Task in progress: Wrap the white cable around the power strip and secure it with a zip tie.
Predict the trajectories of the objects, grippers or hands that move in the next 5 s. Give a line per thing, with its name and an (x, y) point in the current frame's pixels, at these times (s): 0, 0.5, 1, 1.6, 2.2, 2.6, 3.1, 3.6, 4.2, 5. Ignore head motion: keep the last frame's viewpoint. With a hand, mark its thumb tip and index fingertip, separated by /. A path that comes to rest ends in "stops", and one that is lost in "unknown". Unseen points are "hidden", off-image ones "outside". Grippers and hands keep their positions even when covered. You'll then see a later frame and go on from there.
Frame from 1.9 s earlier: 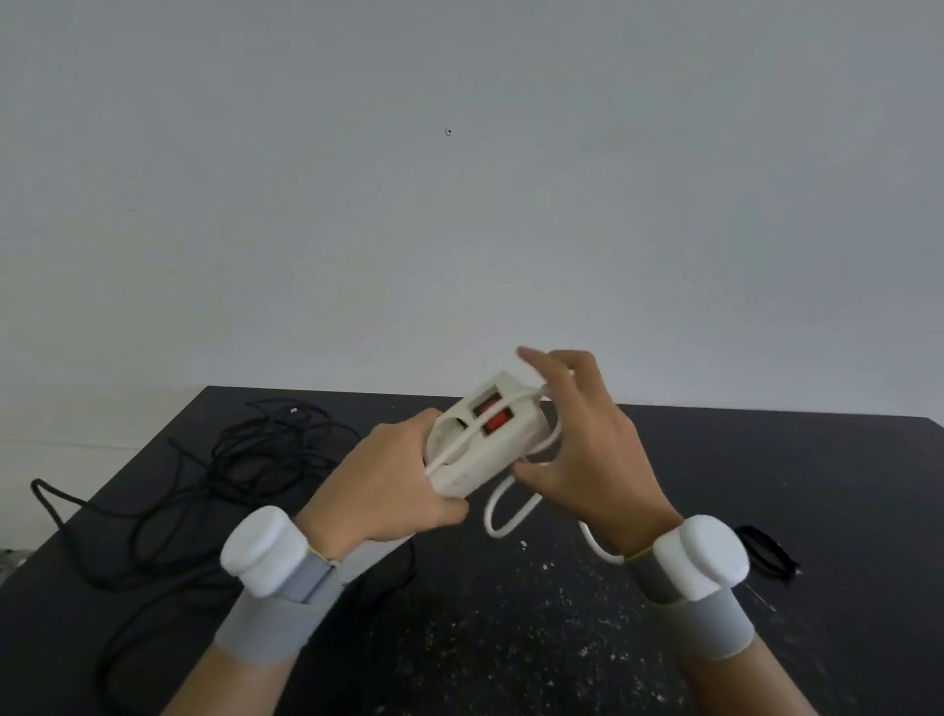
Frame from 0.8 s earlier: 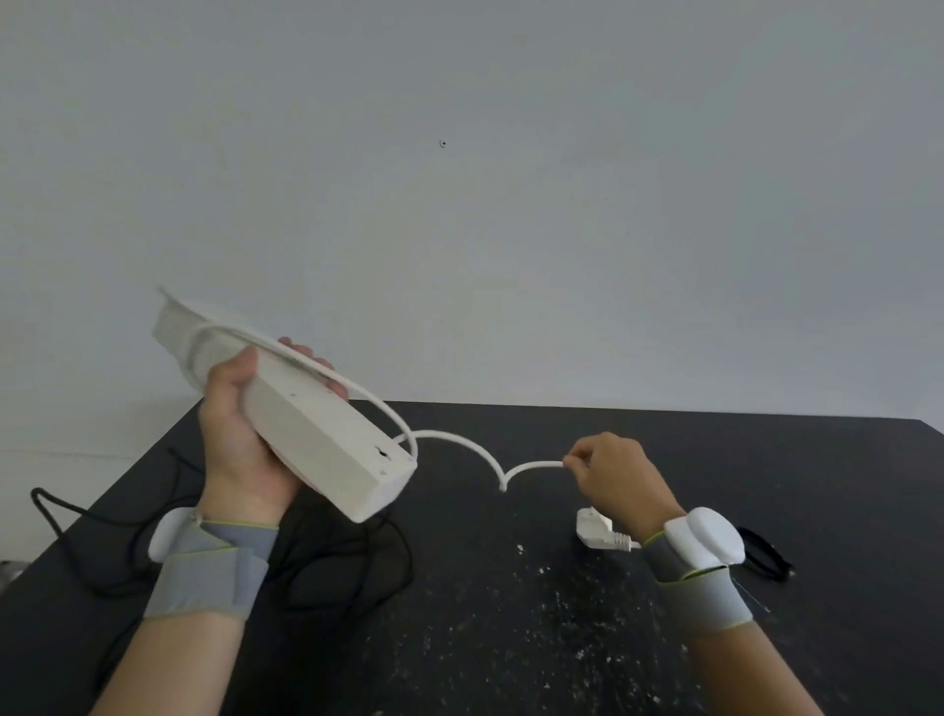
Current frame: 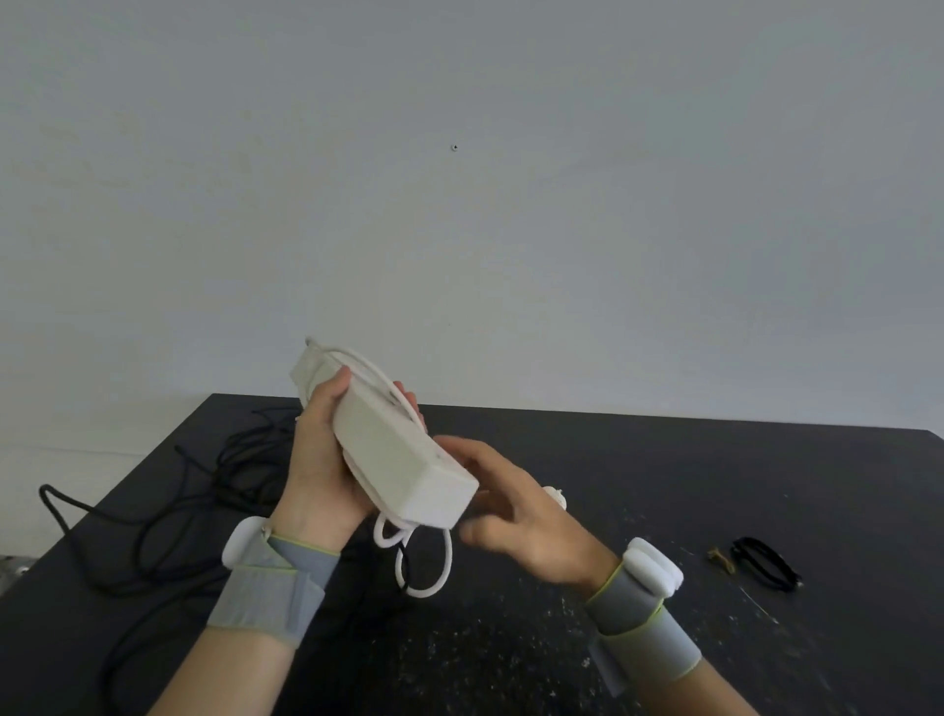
white power strip with cord: (383, 435) (426, 428) (473, 387) (491, 444) (469, 475) (471, 457) (350, 387) (451, 432) (477, 476) (490, 463)
left hand: (358, 363)/(399, 378) (409, 387)/(440, 403) (394, 385)/(391, 354) (485, 546)/(468, 394) (491, 530)/(492, 470) (509, 490)/(494, 453) (383, 431)/(361, 406) (464, 487)/(458, 442) (488, 437)/(509, 461) (517, 494)/(513, 452)
right hand: (450, 521)/(436, 439) (450, 464)/(450, 444) (532, 401)/(517, 408) (532, 411)/(523, 410) (521, 395)/(507, 414) (520, 404)/(500, 388) (553, 447)/(552, 457) (468, 366)/(467, 351) (410, 398)/(405, 409) (442, 364)/(554, 311)

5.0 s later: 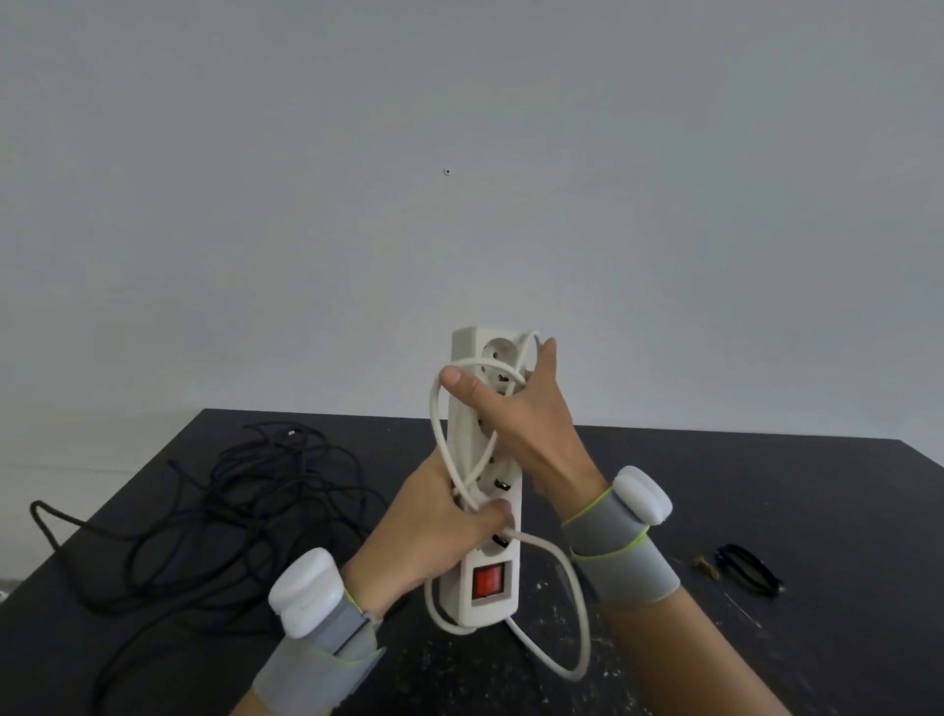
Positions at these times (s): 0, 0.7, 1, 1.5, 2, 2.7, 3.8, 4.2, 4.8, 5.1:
white power strip with cord: (484, 472) (479, 493) (392, 445) (395, 472) (468, 551) (462, 524) (545, 535) (563, 546) stops
black tie loop: (749, 570) (749, 570) (749, 570) (749, 570) (749, 570) (749, 570) (749, 570) (737, 555) (724, 539) (676, 481)
left hand: (509, 502)/(506, 462) (495, 480)/(497, 465) (400, 416)/(421, 420) (406, 443)/(444, 445) (480, 544)/(485, 547) (476, 488)/(467, 492) (534, 596)/(526, 483) (546, 594)/(555, 484) stops
right hand: (439, 377)/(543, 326) (428, 381)/(498, 328) (421, 586)/(467, 439) (479, 547)/(467, 549) (481, 472)/(486, 487) (445, 452)/(481, 432) (543, 521)/(550, 539) (633, 543)/(651, 574) (727, 527)/(730, 526) (679, 463)/(672, 449)

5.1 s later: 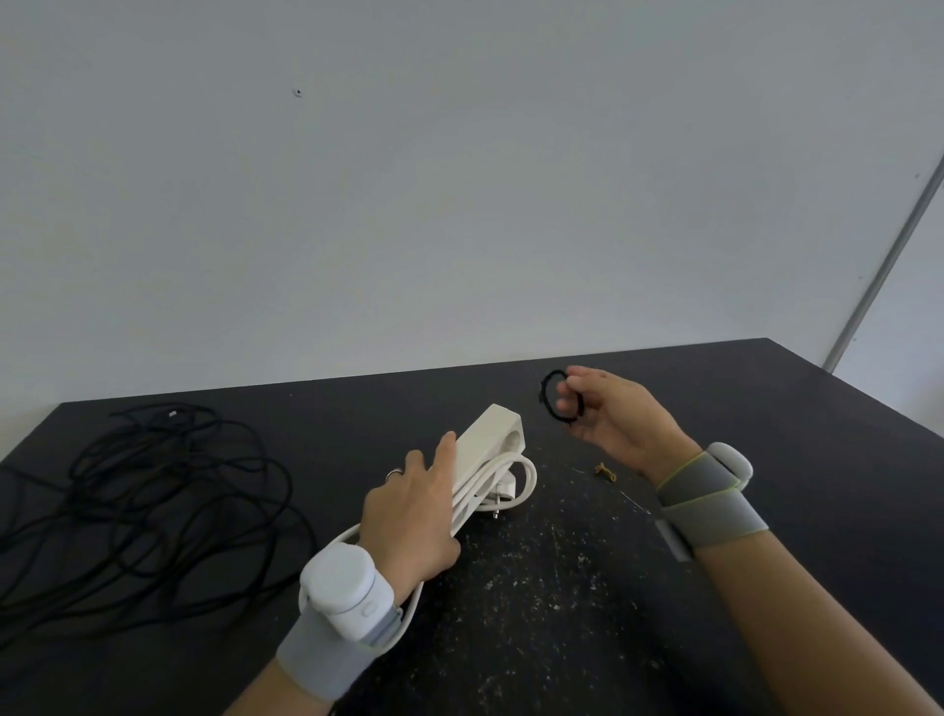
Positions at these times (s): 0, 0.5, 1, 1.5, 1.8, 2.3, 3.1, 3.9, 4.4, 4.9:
white power strip with cord: (466, 478) (461, 481) (460, 478) (427, 494) (430, 498) (402, 508) (384, 504) (381, 462) (376, 454) (349, 467)
black tie loop: (561, 396) (473, 411) (431, 464) (437, 477) (443, 483) (419, 485) (408, 474) (382, 426) (361, 421) (332, 427)
left hand: (456, 522)/(451, 417) (450, 515)/(441, 408) (469, 504)/(451, 427) (444, 517)/(414, 471) (440, 522)/(414, 472) (430, 515)/(390, 476) (401, 512)/(393, 475) (396, 417)/(399, 419) (358, 399)/(397, 418) (338, 395)/(399, 402)
right hand: (569, 381)/(563, 369) (472, 417)/(503, 381) (455, 495)/(438, 430) (464, 480)/(463, 401) (471, 496)/(495, 396) (445, 509)/(475, 408) (488, 374)/(474, 343) (376, 446)/(403, 406) (428, 427)/(426, 442) (418, 399)/(395, 426)

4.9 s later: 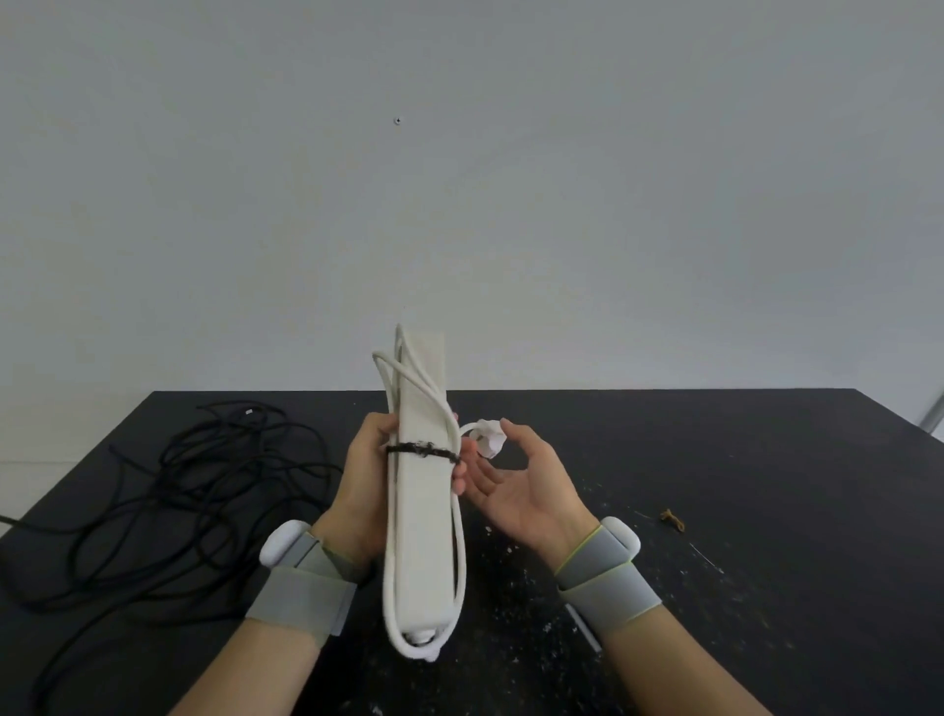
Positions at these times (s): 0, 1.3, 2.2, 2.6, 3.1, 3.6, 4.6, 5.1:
white power strip with cord: (422, 487) (424, 477) (451, 516) (449, 513) (459, 528) (469, 533) (481, 477) (509, 506)
black tie loop: (422, 450) (423, 443) (466, 477) (452, 483) (463, 495) (469, 494) (489, 482) (503, 511)
left hand: (416, 415)/(474, 426) (417, 425)/(415, 430) (472, 430)/(481, 454) (461, 424)/(471, 439) (475, 442)/(496, 469) (470, 463)/(496, 490) (440, 469)/(404, 401) (471, 518)/(457, 427)
right hand: (489, 424)/(460, 448) (469, 466)/(462, 438) (460, 447)/(490, 429) (466, 432)/(481, 398) (491, 436)/(480, 407) (509, 432)/(500, 373) (544, 529)/(521, 448) (554, 546)/(548, 456)

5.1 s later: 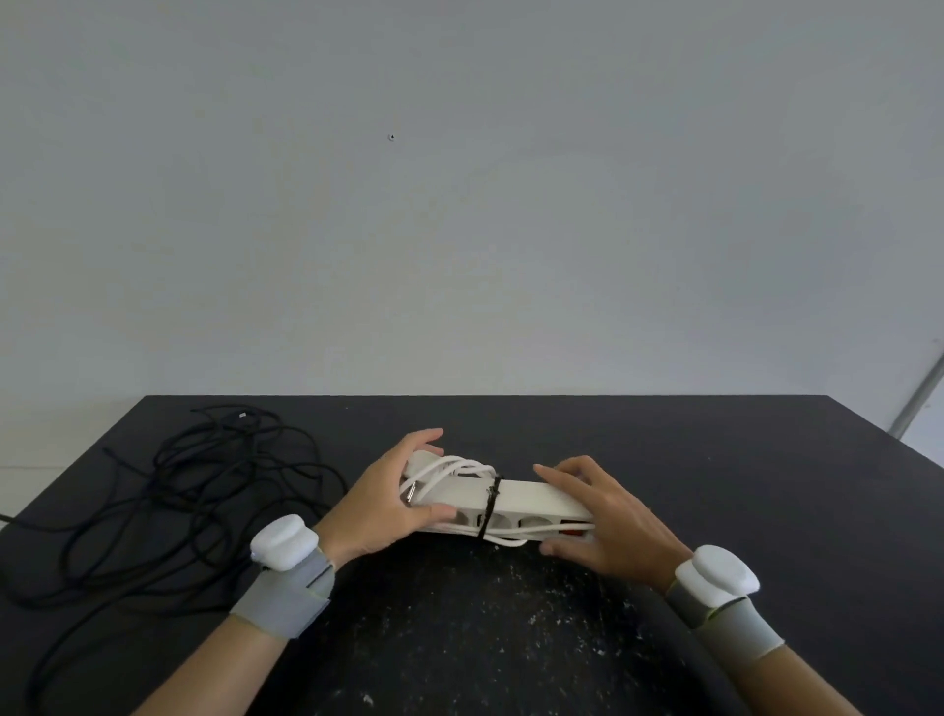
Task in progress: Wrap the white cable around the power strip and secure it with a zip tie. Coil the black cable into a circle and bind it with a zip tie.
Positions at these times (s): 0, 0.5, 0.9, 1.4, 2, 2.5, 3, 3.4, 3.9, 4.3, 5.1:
white power strip with cord: (496, 503) (502, 476) (504, 421) (505, 392) (490, 394) stops
black tie loop: (490, 508) (490, 477) (489, 419) (489, 393) stops
long black cable: (204, 502) (204, 502) (204, 502) (204, 502) (204, 502) (204, 502) (215, 510) (212, 504) (210, 508) (206, 547) (221, 548)
left hand: (460, 516)/(447, 428) (449, 499)/(457, 423) (442, 426)/(467, 373) (437, 429)/(459, 375) (438, 458)/(436, 407) (324, 520)/(280, 477) (373, 533)/(364, 496) (418, 427)/(432, 439) (399, 433)/(422, 422) (178, 581)/(208, 548) (234, 559)/(270, 526)
right hand: (539, 542)/(534, 457) (564, 500)/(552, 435) (558, 444)/(543, 388) (552, 414)/(540, 363) (451, 476)/(456, 422) (414, 514)/(423, 463) (381, 568)/(385, 554) (471, 419)/(476, 421) (509, 417)/(505, 433) (371, 501)/(380, 410) (262, 593)/(256, 590)

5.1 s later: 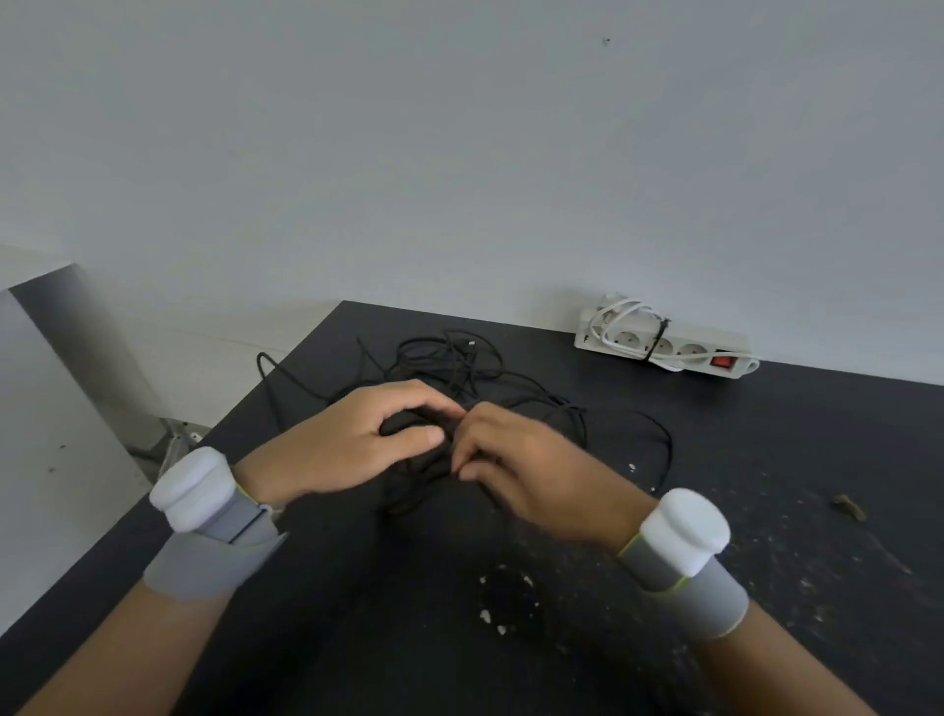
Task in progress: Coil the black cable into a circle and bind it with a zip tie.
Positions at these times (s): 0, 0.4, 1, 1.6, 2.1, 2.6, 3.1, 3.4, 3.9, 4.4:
long black cable: (435, 421) (520, 405) (512, 360) (526, 431) (528, 423) (573, 389) (554, 390) (587, 393) (627, 395) (655, 390)
left hand: (444, 432)/(470, 413) (609, 292)/(653, 344) (657, 297)/(657, 363) (654, 333)/(648, 383) (631, 327)/(637, 362) (597, 247)/(619, 271) (542, 234)/(542, 260) (565, 257)/(582, 282) (655, 300)/(598, 315) (681, 310)/(700, 330)
right hand: (462, 465)/(457, 462) (627, 303)/(618, 307) (721, 272)/(703, 272) (680, 311)/(674, 321) (674, 322)/(656, 309) (599, 310)/(620, 266) (621, 377)/(608, 383) (712, 334)/(710, 342) (724, 324)/(703, 326) (682, 278)/(683, 257)

